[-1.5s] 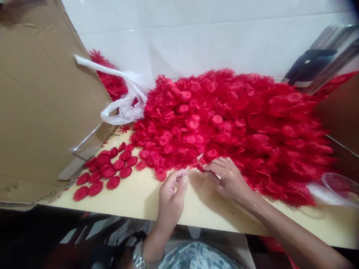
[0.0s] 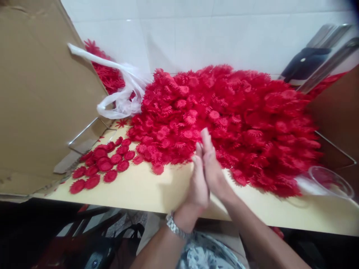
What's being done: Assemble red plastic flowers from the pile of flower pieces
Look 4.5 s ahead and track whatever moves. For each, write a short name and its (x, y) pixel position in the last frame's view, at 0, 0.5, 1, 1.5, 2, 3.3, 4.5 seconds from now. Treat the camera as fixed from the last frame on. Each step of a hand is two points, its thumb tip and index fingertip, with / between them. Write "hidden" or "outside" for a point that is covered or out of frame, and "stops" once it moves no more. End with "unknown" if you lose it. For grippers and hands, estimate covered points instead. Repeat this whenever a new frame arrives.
red plastic flower piece: (204, 169) (205, 169) (199, 179) (200, 184) (197, 188) (192, 190) (191, 190)
left hand: (195, 154)/(207, 141) (199, 161)/(207, 156) (208, 178)/(206, 173) (207, 176)/(209, 181) (201, 174)/(207, 182) (198, 190)/(198, 182) (198, 185)/(197, 189)
right hand: (206, 150)/(204, 130) (219, 141)/(202, 137) (218, 166)/(211, 162) (209, 183)/(208, 179) (203, 188)/(201, 187) (212, 165)/(206, 159) (209, 165)/(210, 175)

